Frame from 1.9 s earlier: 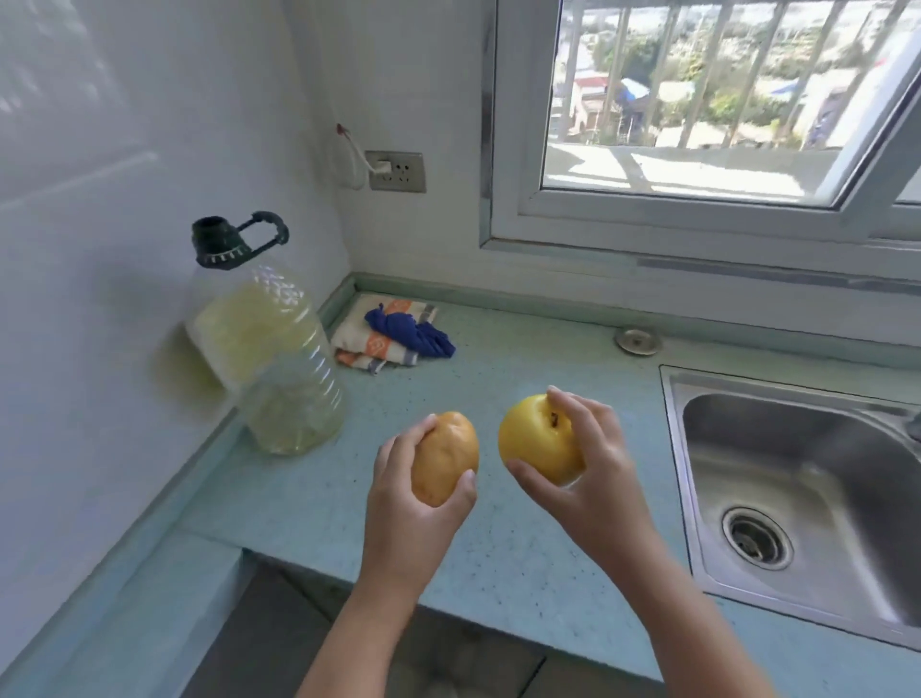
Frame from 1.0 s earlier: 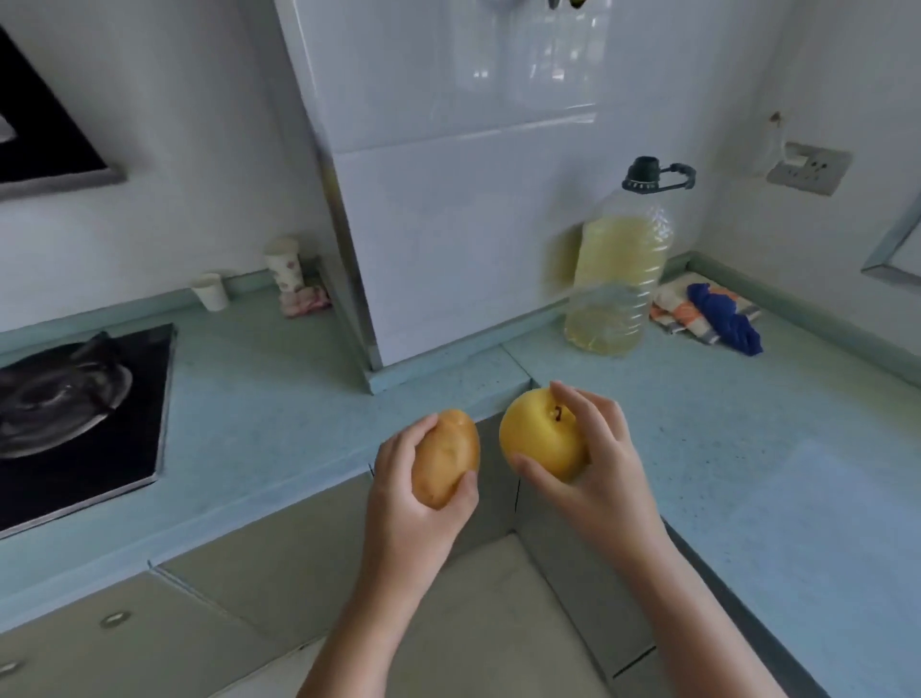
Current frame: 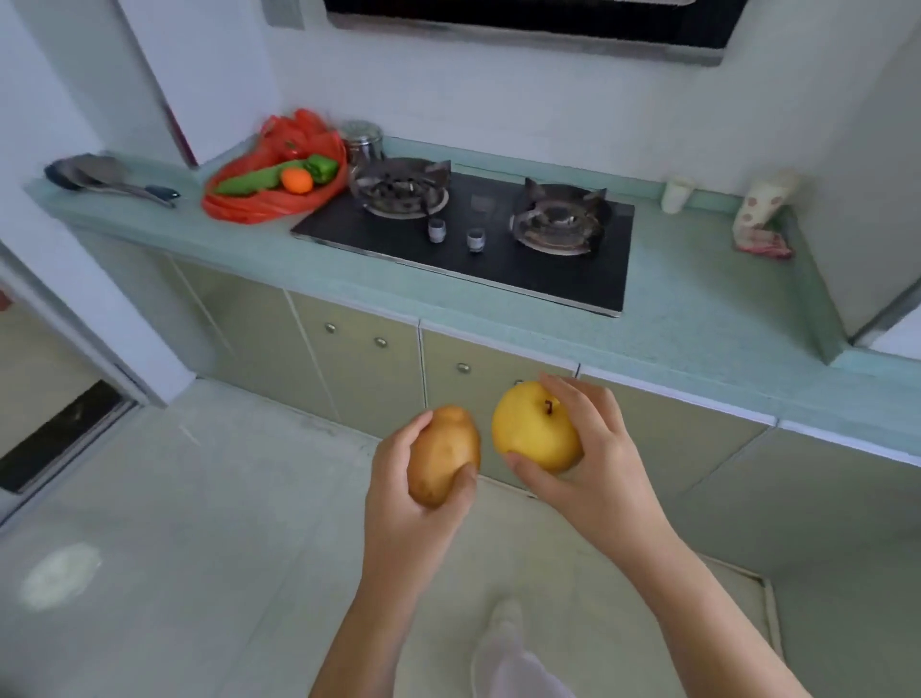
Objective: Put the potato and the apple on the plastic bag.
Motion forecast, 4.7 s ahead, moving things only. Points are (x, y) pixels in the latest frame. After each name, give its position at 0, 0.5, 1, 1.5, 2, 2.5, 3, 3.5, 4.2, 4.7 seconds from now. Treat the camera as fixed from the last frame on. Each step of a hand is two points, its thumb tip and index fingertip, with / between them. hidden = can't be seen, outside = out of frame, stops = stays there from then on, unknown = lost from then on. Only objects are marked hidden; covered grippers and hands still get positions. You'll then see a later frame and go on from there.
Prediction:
potato: (442, 455) (294, 256) (228, 227) (134, 173) (96, 138) (148, 103) (201, 118) (236, 140) (255, 146) (251, 144)
yellow apple: (538, 426) (384, 251) (307, 203) (200, 166) (154, 132) (204, 119) (240, 137) (250, 152) (262, 158) (261, 161)
left hand: (472, 469)/(437, 414) (326, 281)/(294, 234) (257, 246)/(225, 218) (163, 193)/(135, 170) (127, 158)/(106, 138) (173, 126)/(162, 108) (220, 140)/(218, 125) (250, 161)/(255, 148) (267, 168)/(272, 151) (263, 166)/(268, 151)
right hand: (504, 460)/(532, 377) (362, 281)/(382, 222) (293, 228)/(303, 180) (189, 187)/(202, 151) (145, 151)/(161, 120) (196, 134)/(213, 112) (232, 150)/(257, 136) (244, 164)/(269, 150) (253, 168)/(281, 160) (251, 174)/(280, 160)

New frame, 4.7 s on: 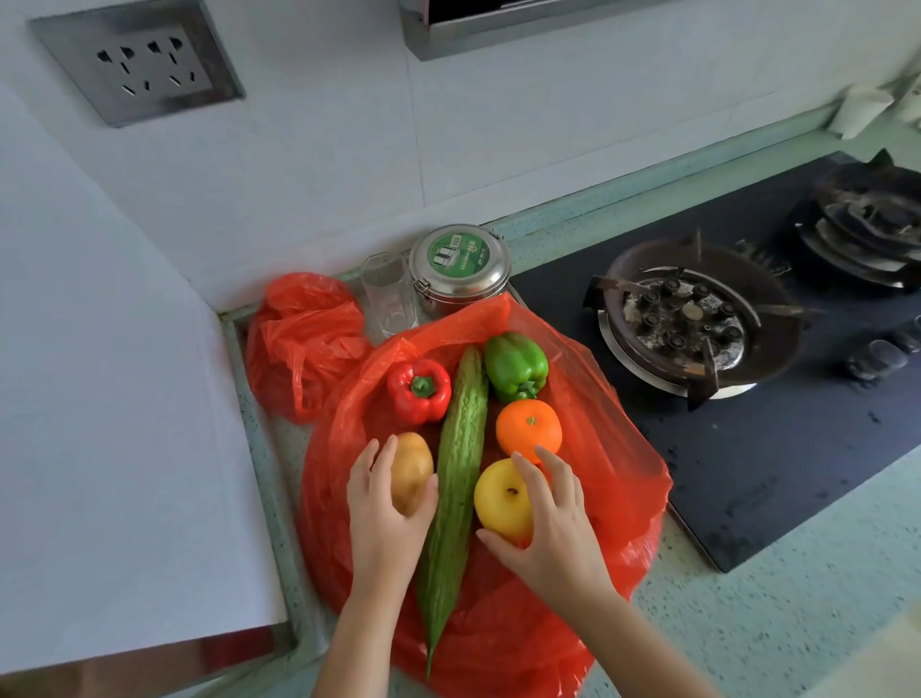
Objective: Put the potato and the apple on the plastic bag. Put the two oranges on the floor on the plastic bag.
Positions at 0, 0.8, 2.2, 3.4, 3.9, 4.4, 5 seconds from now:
potato: (409, 472) (424, 499) hidden hidden hidden hidden hidden
yellow apple: (509, 498) (529, 516) hidden hidden hidden hidden hidden
left hand: (433, 480)/(395, 437) (633, 553)/(615, 504) unknown
right hand: (476, 533)/(511, 451) (678, 568)/(690, 517) unknown

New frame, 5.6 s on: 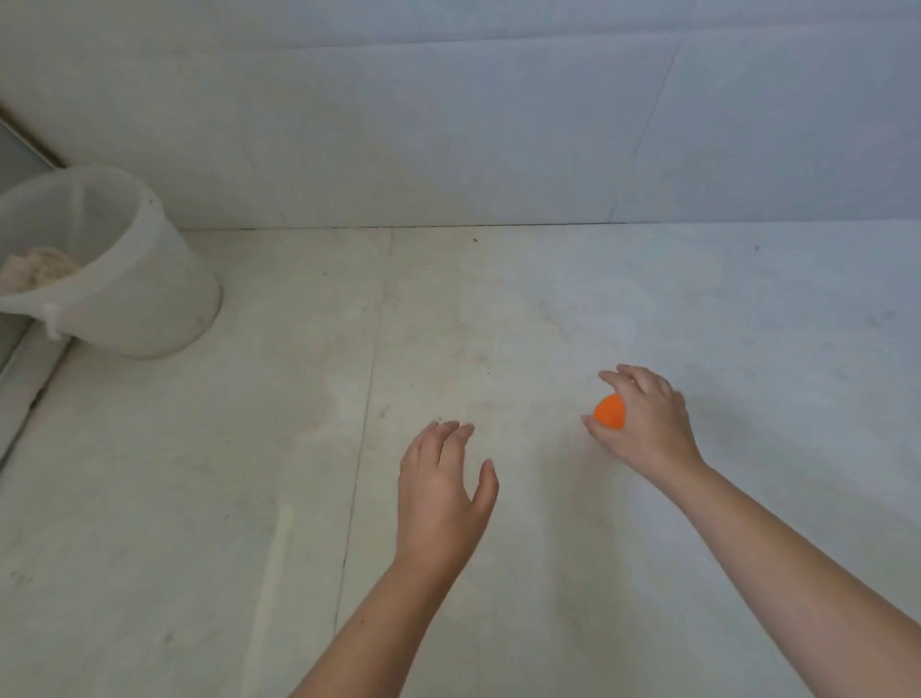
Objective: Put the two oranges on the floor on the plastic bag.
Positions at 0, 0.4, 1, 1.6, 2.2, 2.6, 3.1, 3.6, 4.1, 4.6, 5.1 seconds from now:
orange: (613, 413) (614, 420) (509, 411) (131, 504) outside outside outside (71, 540) (64, 424) hidden hidden
left hand: (485, 459)/(468, 430) (498, 470)/(483, 436) (377, 458)/(372, 420) (2, 625)/(6, 583) outside outside outside outside outside unknown
right hand: (585, 419)/(603, 375) (597, 436)/(612, 391) (490, 438)/(491, 380) (91, 556)/(62, 485) outside outside outside (18, 587)/(1, 516) outside unknown

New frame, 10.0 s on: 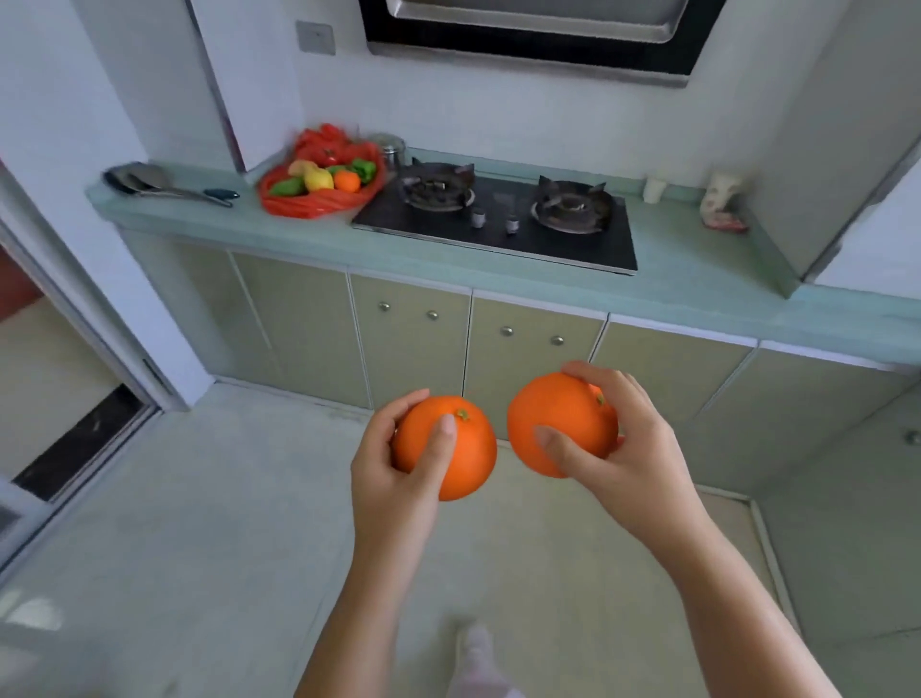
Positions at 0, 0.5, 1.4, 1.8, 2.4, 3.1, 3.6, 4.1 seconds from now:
orange: (561, 425) (454, 219) (249, 135) (271, 139) (327, 137) (336, 175) stops
orange: (445, 448) (381, 235) (203, 164) (224, 150) (274, 140) (293, 165) (296, 177) (292, 175)
left hand: (446, 421)/(432, 391) (383, 215)/(372, 202) (201, 153)/(194, 140) (221, 139)/(221, 136) (274, 131)/(268, 124) (295, 157)/(290, 160) (303, 168)/(294, 175) (304, 170)/(291, 170)
right hand: (540, 438)/(558, 372) (442, 233)/(450, 188) (238, 144)/(245, 116) (262, 149)/(268, 120) (317, 138)/(330, 123) (324, 175)/(339, 166) (326, 181)/(341, 170) (323, 182)/(341, 169)

